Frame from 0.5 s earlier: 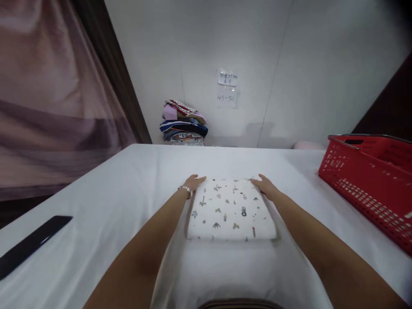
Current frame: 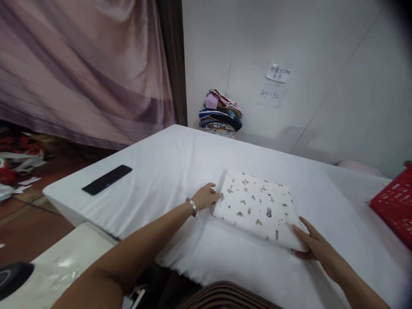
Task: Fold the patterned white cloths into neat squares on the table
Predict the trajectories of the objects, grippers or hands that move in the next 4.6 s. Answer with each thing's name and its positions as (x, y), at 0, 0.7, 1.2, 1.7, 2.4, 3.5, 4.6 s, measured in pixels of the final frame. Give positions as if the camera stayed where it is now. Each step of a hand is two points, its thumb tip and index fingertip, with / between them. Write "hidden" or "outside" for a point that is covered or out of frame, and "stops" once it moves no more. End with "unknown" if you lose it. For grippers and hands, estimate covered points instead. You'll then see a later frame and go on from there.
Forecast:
white patterned cloth: (257, 209) (253, 207) (253, 203) (250, 205) (247, 204) (249, 205) (248, 201)
left hand: (223, 194)/(217, 186) (220, 206)/(216, 207) (220, 206)/(216, 210) (226, 187)/(223, 189) (224, 187)/(223, 180) (222, 185)/(223, 181) (222, 181)/(223, 176)
right hand: (294, 223)/(300, 216) (254, 205)/(252, 193) (232, 183)/(235, 175) (232, 169)/(230, 165) (229, 170)/(225, 165) (226, 172)/(226, 165) (246, 178)/(248, 170)

